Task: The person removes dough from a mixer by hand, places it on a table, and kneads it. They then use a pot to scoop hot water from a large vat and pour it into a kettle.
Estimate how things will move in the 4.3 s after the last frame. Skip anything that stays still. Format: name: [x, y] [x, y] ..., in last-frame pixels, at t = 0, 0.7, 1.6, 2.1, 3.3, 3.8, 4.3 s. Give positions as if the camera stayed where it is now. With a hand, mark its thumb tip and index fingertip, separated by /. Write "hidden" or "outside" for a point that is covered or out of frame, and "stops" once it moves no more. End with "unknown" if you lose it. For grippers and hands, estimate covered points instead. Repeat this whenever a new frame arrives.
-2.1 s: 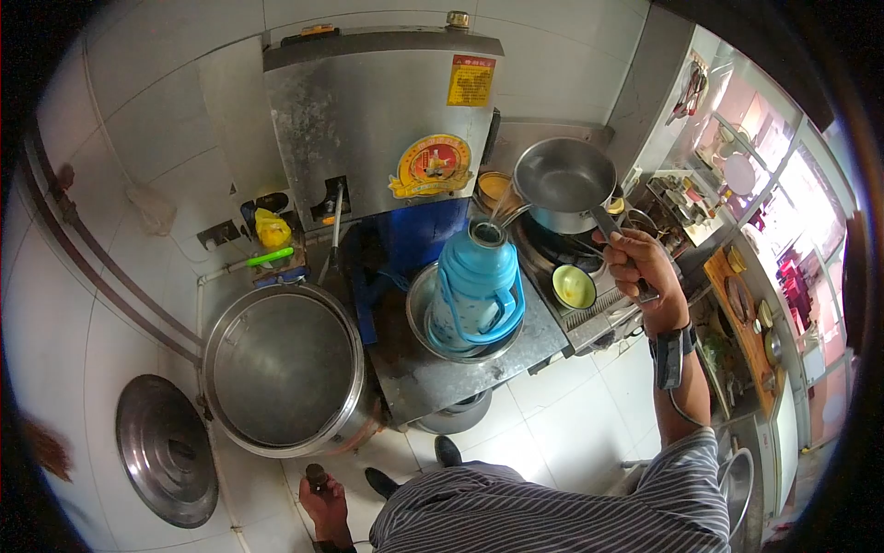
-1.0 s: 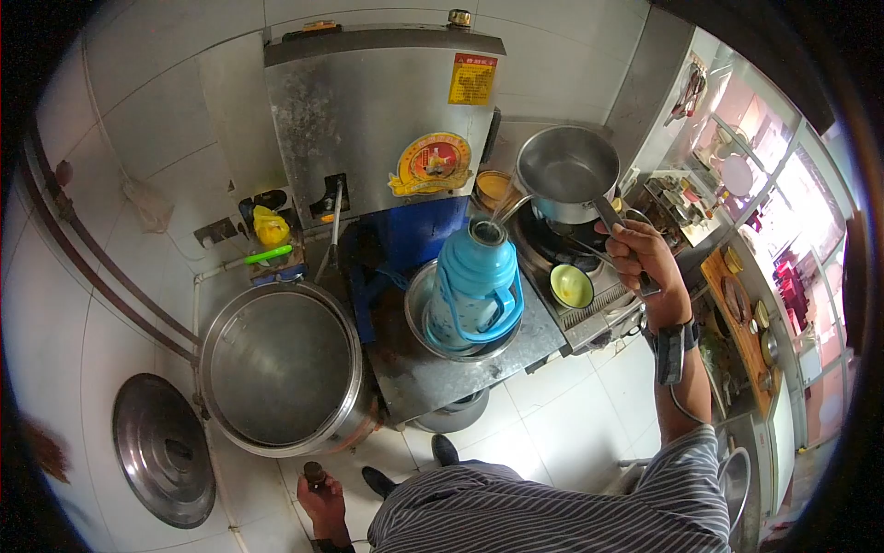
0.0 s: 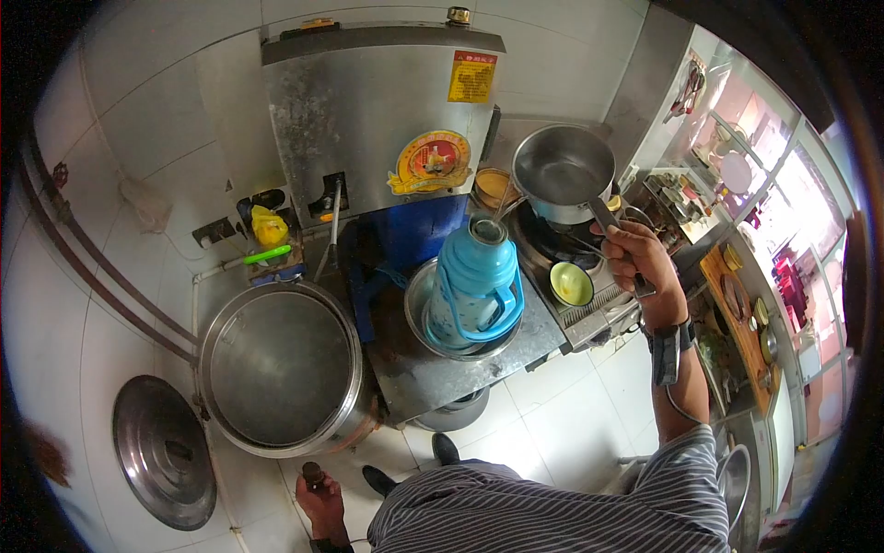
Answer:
steel saucepan with long handle: [564, 173] [429, 251] [282, 354] [303, 370] [667, 388] [669, 388] [652, 386]
brown cork stopper: [312, 474] [271, 470] [207, 483] [208, 428] [495, 221] [488, 225] [488, 225]
left hand: [297, 476]/[310, 471] [257, 473]/[269, 469] [195, 488]/[201, 477] [196, 429]/[206, 418] [500, 236]/[498, 219] [472, 240]/[467, 246] [489, 290]/[489, 299]
right hand: [614, 226]/[598, 230] [519, 317]/[493, 318] [325, 397]/[323, 380] [352, 418]/[345, 424] [664, 460]/[659, 454] [658, 442]/[650, 436] [651, 434]/[641, 431]

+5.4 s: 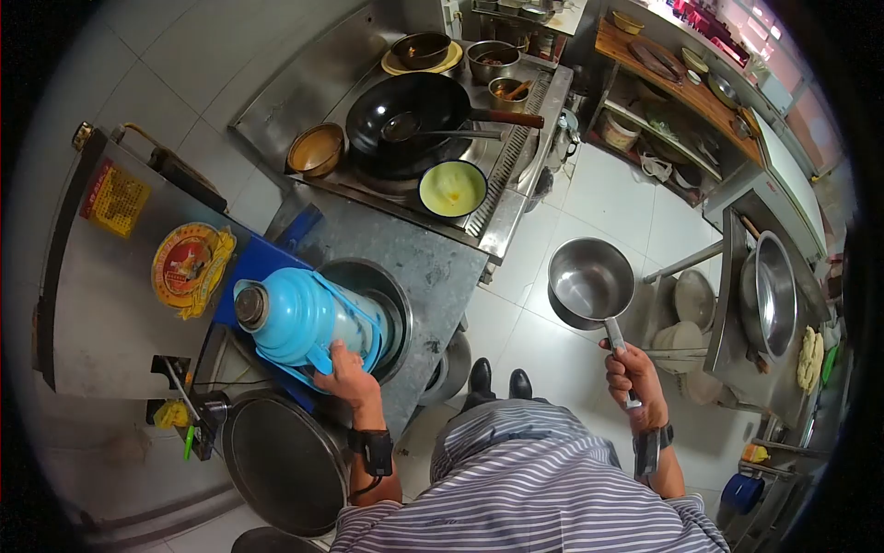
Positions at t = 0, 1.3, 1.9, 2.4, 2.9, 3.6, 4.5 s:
steel saucepan with long handle: [591, 283] [630, 167] [623, 122] [627, 99] [670, 99] [692, 87] [681, 155]
blue thermos flask: [312, 321] [339, 178] [320, 187] [325, 200] stops
brown cork stopper: [249, 304] [259, 101] [268, 137] [265, 159] [271, 151] stops
left hand: [336, 341]/[343, 351] [360, 177]/[372, 192] [333, 179]/[337, 184] [335, 189]/[343, 200] [460, 201]/[462, 205] [597, 126]/[599, 129] [577, 146]/[569, 152]
right hand: [621, 346]/[607, 346] [668, 205]/[658, 207] [658, 151]/[648, 152] [660, 128]/[650, 129] [691, 126]/[683, 126] [712, 103]/[706, 105] [695, 152]/[696, 151]

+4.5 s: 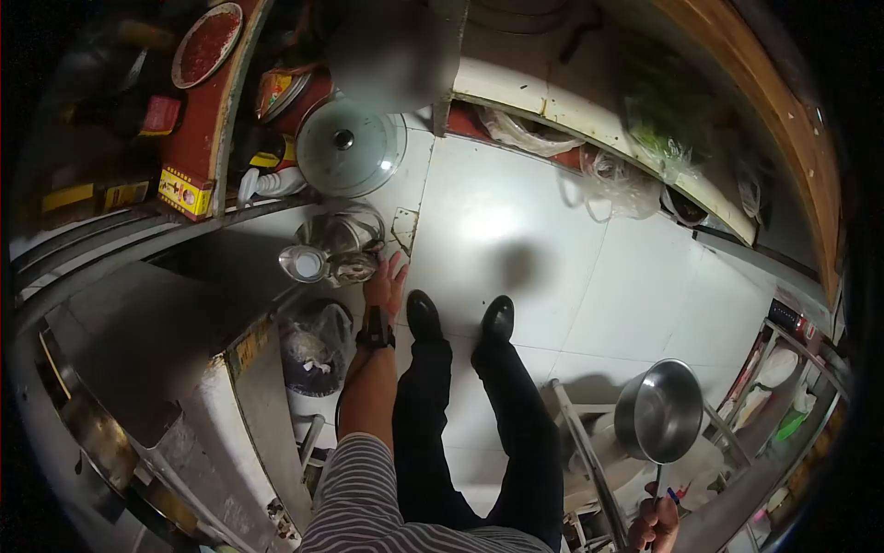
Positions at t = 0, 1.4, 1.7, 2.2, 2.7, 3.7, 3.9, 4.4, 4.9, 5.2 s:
steel saucepan with long handle: [660, 412] hidden hidden hidden outside outside outside outside outside outside
steel kettle with hinged lid: [338, 245] outside outside outside outside stops
white plastic stopper: [305, 263] outside outside outside outside outside outside outside outside outside

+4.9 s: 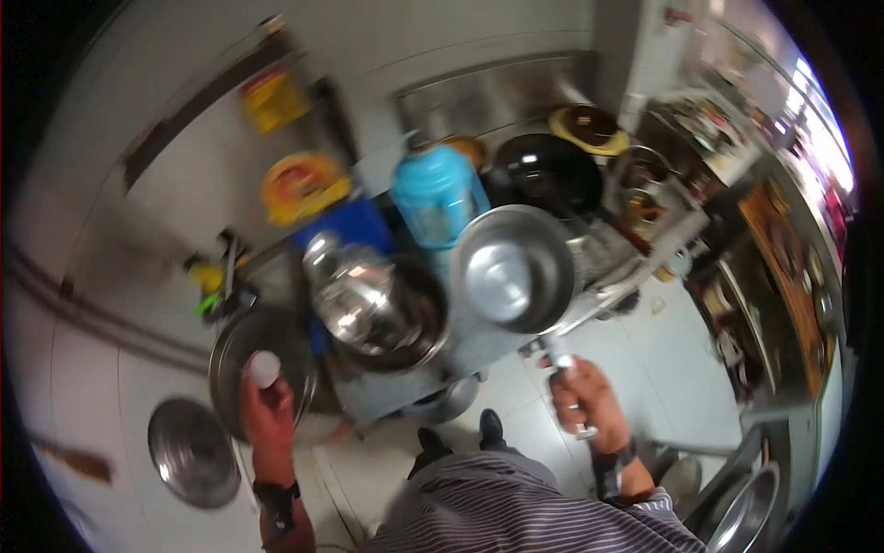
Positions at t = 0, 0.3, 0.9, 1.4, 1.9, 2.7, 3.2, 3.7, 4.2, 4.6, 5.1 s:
steel saucepan with long handle: [515, 270] [369, 253] [235, 369] [249, 369] [221, 387] [194, 372] [227, 297] [290, 249] [298, 243] stops
white plastic stopper: [264, 368] [243, 430] [209, 486] [217, 508] [207, 490] [217, 461] [233, 439] [237, 440] stops
left hand: [253, 377]/[259, 365] [231, 437]/[238, 429] [203, 490]/[208, 485] [212, 511]/[217, 507] [201, 494]/[206, 490] [208, 463]/[216, 461] [222, 441]/[232, 439] [225, 441]/[236, 439] stops
right hand: [568, 370]/[545, 367] [446, 402]/[424, 392] [259, 393]/[263, 389] [272, 394]/[276, 387] [239, 400]/[244, 408] [219, 416]/[223, 421] [257, 391]/[261, 385] [337, 322]/[327, 322] [351, 306]/[339, 309] stops

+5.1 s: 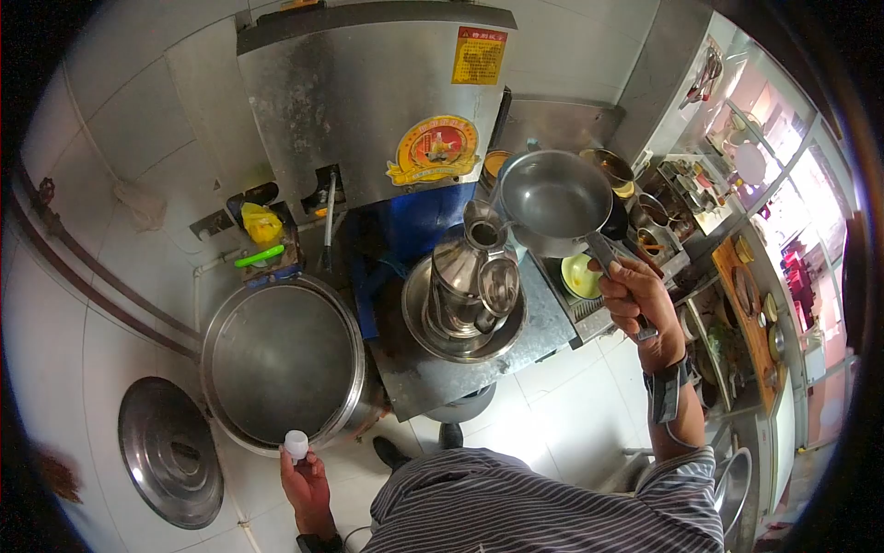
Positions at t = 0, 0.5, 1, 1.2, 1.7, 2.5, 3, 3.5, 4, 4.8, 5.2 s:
steel saucepan with long handle: [555, 202] [560, 195] [566, 189] [568, 184] [571, 178] [574, 168] [575, 163] [573, 156] [571, 149] [564, 140] [541, 149]
right hand: [616, 263]/[598, 267] [621, 256]/[601, 259] [625, 249]/[606, 253] [628, 247]/[609, 250] [632, 238]/[615, 244] [634, 234]/[616, 238] [635, 229]/[617, 233] [633, 228]/[617, 231] [629, 225]/[615, 230] [613, 237]/[602, 233] [595, 249]/[603, 259]

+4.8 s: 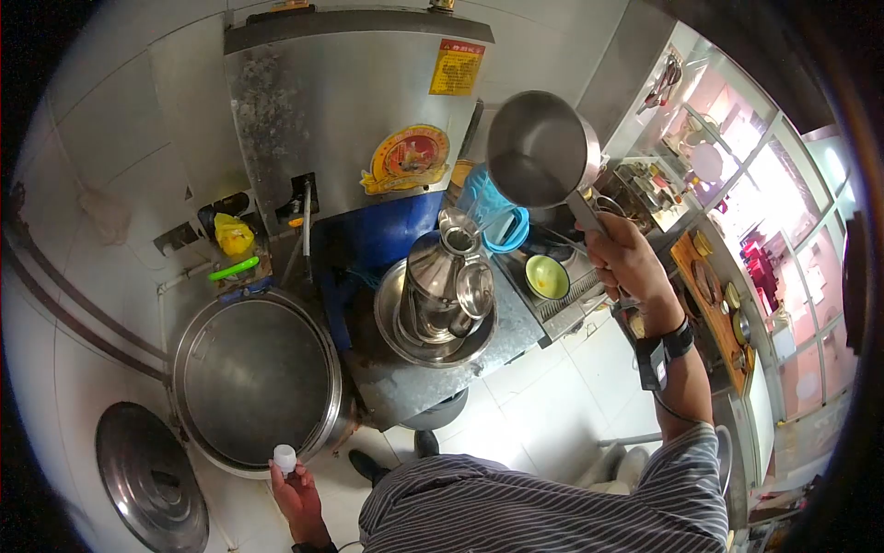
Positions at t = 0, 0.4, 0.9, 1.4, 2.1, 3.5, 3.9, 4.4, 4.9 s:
steel saucepan with long handle: [543, 149] [522, 158] [484, 182] [314, 355] [242, 364] [264, 360] [399, 281] [528, 211] [538, 210]
white plastic stopper: [285, 458] [283, 459] [282, 454] [236, 467] outside [243, 502] [266, 474] [282, 468] [287, 475]
left hand: [266, 462]/[283, 458] [265, 462]/[280, 458] [262, 460]/[276, 455] [262, 488]/[238, 465] outside/[235, 552] [230, 509]/[241, 502] [252, 479]/[263, 474] [264, 472]/[280, 468] [270, 481]/[285, 475]
right hand: [590, 236]/[578, 233] [575, 248]/[581, 257] [542, 293]/[547, 276] [398, 411]/[383, 417] [283, 391]/[286, 385] [353, 402]/[339, 411] [513, 354]/[477, 360] [600, 276]/[575, 280] [598, 263]/[577, 267]

